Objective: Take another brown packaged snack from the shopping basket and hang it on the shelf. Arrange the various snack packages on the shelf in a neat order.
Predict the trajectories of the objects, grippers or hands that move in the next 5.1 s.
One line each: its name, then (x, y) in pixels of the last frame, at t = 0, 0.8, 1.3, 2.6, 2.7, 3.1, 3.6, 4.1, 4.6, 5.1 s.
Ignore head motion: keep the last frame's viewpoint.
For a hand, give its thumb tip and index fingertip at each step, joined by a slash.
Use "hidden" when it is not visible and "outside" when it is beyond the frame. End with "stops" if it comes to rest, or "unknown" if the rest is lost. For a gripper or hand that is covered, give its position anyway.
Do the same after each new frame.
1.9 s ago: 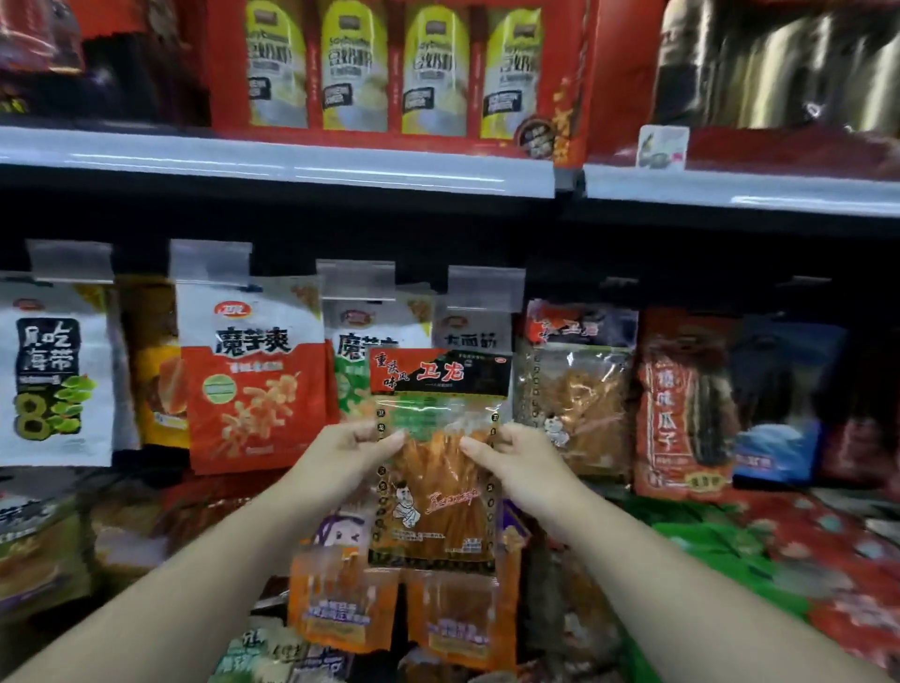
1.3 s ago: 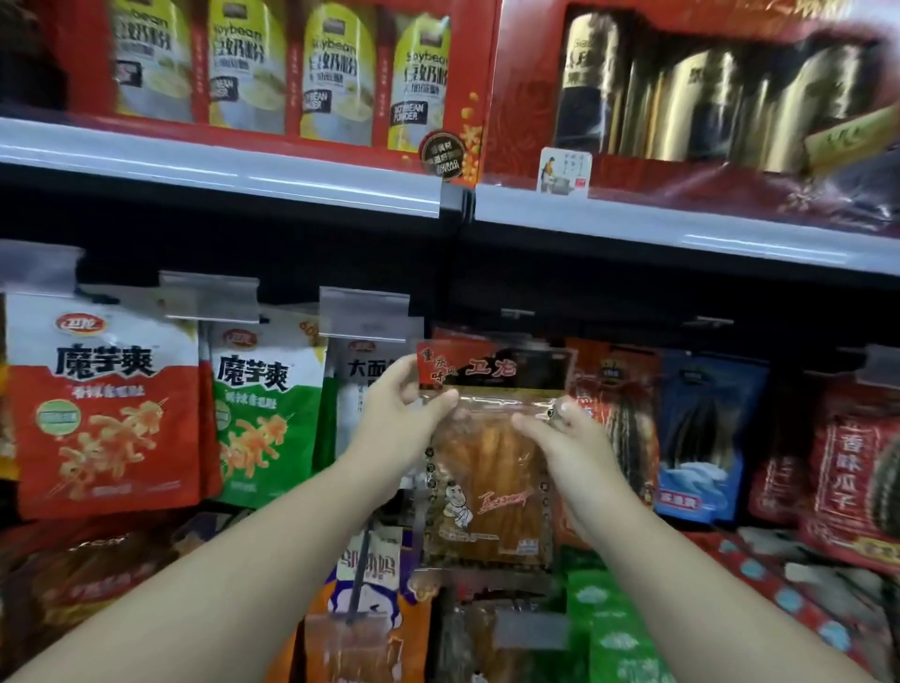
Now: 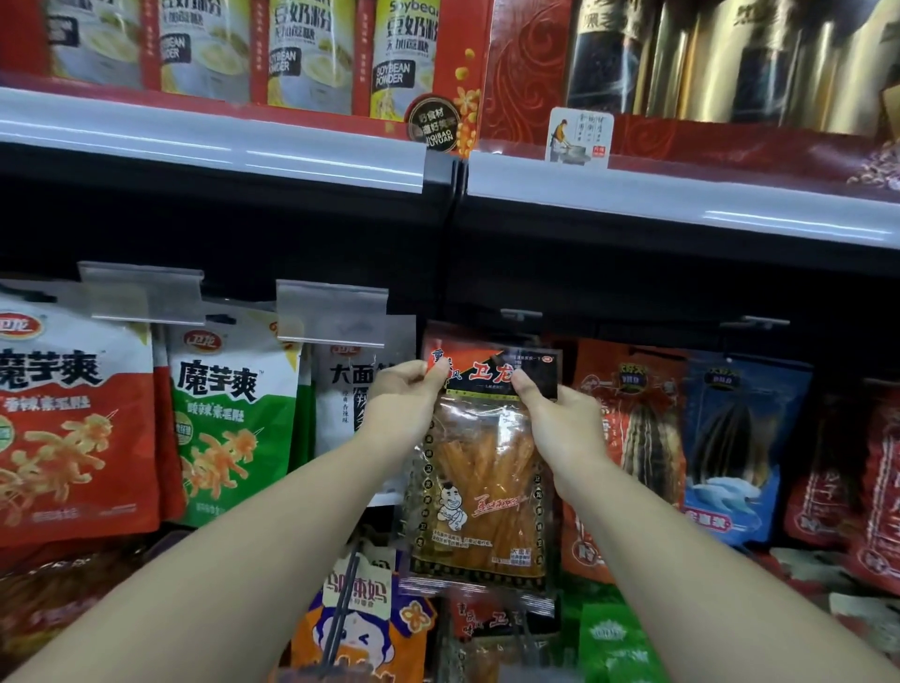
brown spicy strip snack packet: (485, 462) (505, 448) (505, 448) (505, 448) (505, 448) (505, 448) hidden hidden hidden hidden
red and white konjac snack pouch: (49, 415) (49, 415) (49, 415) (68, 409) (77, 405) (74, 410) (95, 409) (112, 405) (107, 407) (129, 406)
left hand: (445, 358)/(435, 398) (200, 425)/(195, 414) outside (84, 348)/(69, 331) (84, 347)/(69, 327) (84, 350)/(74, 330) (92, 355)/(48, 349) (53, 374)/(59, 316) (33, 375)/(34, 310) outside
right hand: (516, 364)/(510, 396) (317, 474)/(328, 396) outside/(6, 379) (78, 334)/(135, 323) (101, 327)/(147, 313) (109, 333)/(145, 346) (128, 339)/(166, 339) (90, 347)/(145, 328) (67, 367)/(99, 317) outside

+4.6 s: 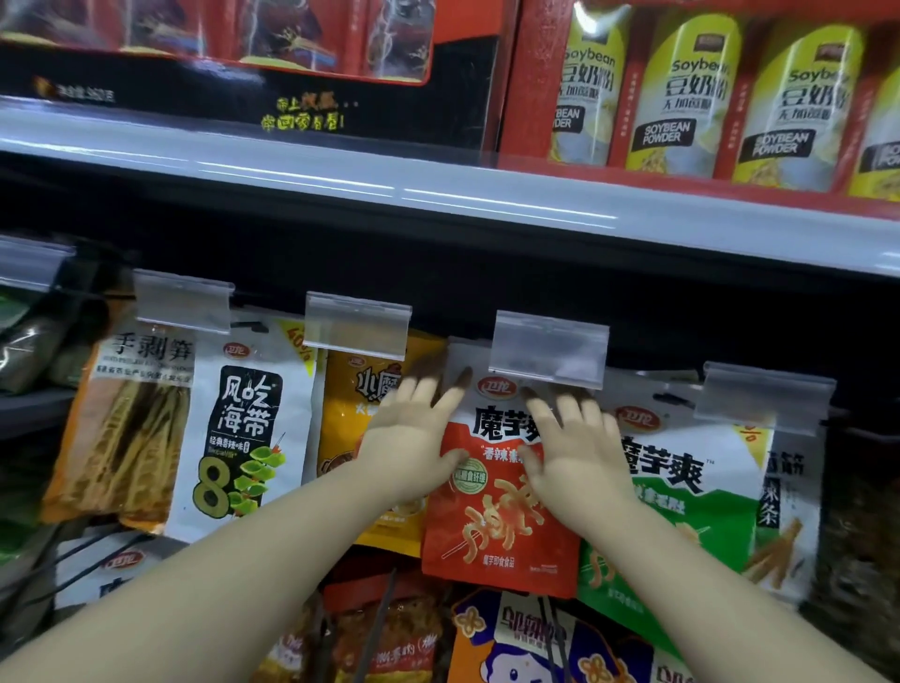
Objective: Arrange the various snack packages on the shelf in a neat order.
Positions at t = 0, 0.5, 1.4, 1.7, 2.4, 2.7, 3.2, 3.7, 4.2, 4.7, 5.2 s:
white seaweed snack pouch: (245, 427) (245, 427) (265, 434) (257, 430) (266, 425) (259, 428) (247, 432) stops
left hand: (474, 437)/(462, 370) (249, 421)/(245, 364) (207, 334)/(200, 345) (206, 374)/(212, 368) (209, 438)/(205, 427) (203, 437)/(186, 395) (364, 444)/(370, 382) (395, 412)/(368, 393) (377, 428)/(381, 375) (550, 487)/(550, 429) (657, 455)/(624, 391)
right hand: (517, 435)/(528, 383) (356, 471)/(373, 406) (337, 372)/(340, 372) (311, 387)/(322, 397) (305, 446)/(295, 458) (307, 469)/(322, 472) (381, 463)/(399, 408) (396, 412)/(421, 390) (399, 430)/(411, 378) (636, 478)/(680, 439) (723, 439)/(724, 439)

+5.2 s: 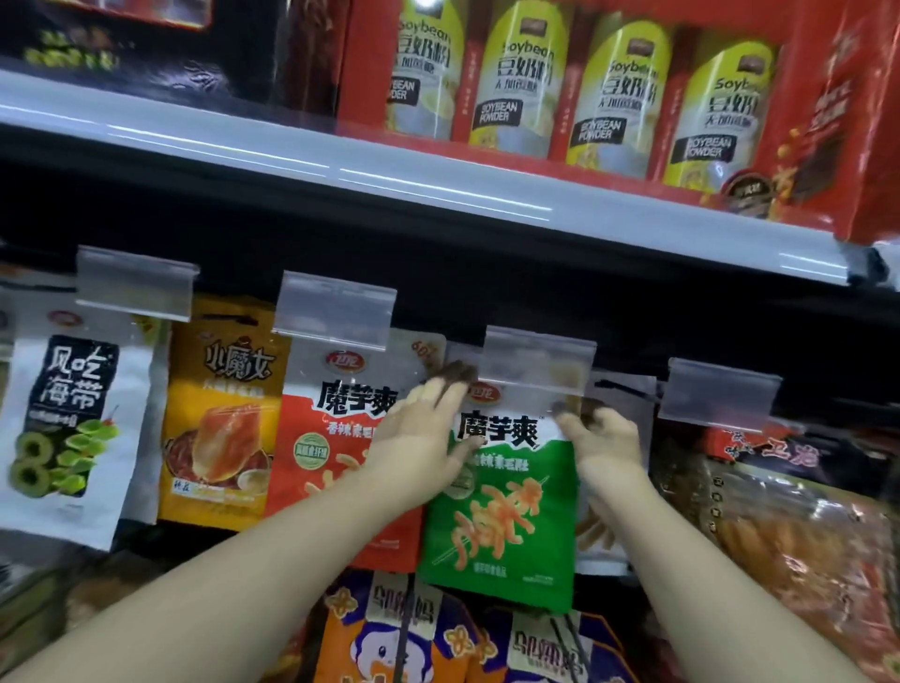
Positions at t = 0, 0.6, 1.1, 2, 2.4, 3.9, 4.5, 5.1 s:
green and white konjac snack pouch: (506, 476) (522, 485) (485, 467) (478, 464) (483, 466) (481, 470) (495, 470) (490, 473)
left hand: (486, 424)/(465, 364) (456, 420)/(420, 372) (441, 389)/(428, 375) (433, 429)/(419, 398) (430, 465)/(421, 424) (425, 365)/(423, 356) (436, 365)/(436, 355) (426, 375)/(423, 363)
right hand: (558, 411)/(563, 412) (565, 408)/(562, 411) (547, 416)/(549, 418) (542, 472)/(552, 469) (537, 518)/(551, 505) (581, 390)/(588, 392) (593, 391)/(593, 384) (585, 392)/(585, 388)

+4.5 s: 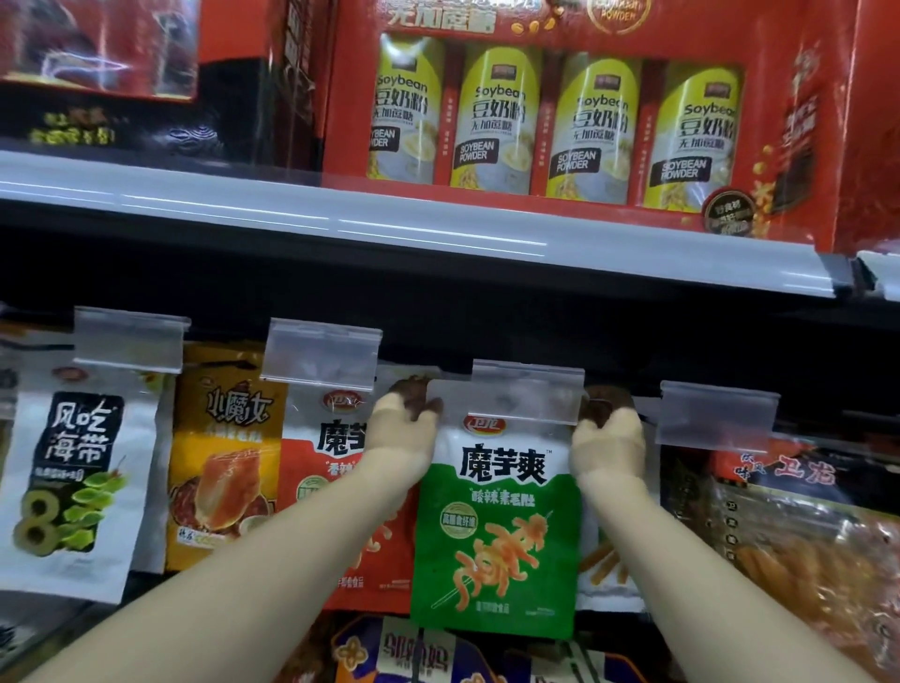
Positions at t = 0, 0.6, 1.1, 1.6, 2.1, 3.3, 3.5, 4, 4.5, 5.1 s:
brown spicy strip snack packet: (802, 552) (802, 552) (802, 552) (802, 552) (802, 552) (802, 552) (802, 552) (802, 552) (802, 552) (796, 578)
green and white konjac snack pouch: (499, 504) (493, 507) (489, 507) (489, 502) (490, 502) (471, 500) stops
white gluten stick snack pouch: (616, 510) (616, 510) (616, 510) (616, 510) (616, 510) (623, 509) (617, 507) (607, 503) (650, 519) (630, 500)
left hand: (432, 399)/(432, 388) (423, 409)/(420, 397) (433, 400)/(423, 396) (430, 400)/(427, 400) (426, 408)/(417, 420) (583, 578)/(583, 511) (590, 584)/(581, 498) (593, 516)/(589, 445) (729, 513)/(710, 453) (845, 534)/(801, 433)
right hand: (593, 416)/(593, 409) (584, 417)/(584, 414) (586, 420)/(585, 422) (587, 423)/(583, 416) (589, 432)/(583, 426) (634, 519)/(635, 468) (621, 504)/(636, 454) (597, 502)/(620, 463) (780, 536)/(755, 492) (823, 526)/(811, 453)

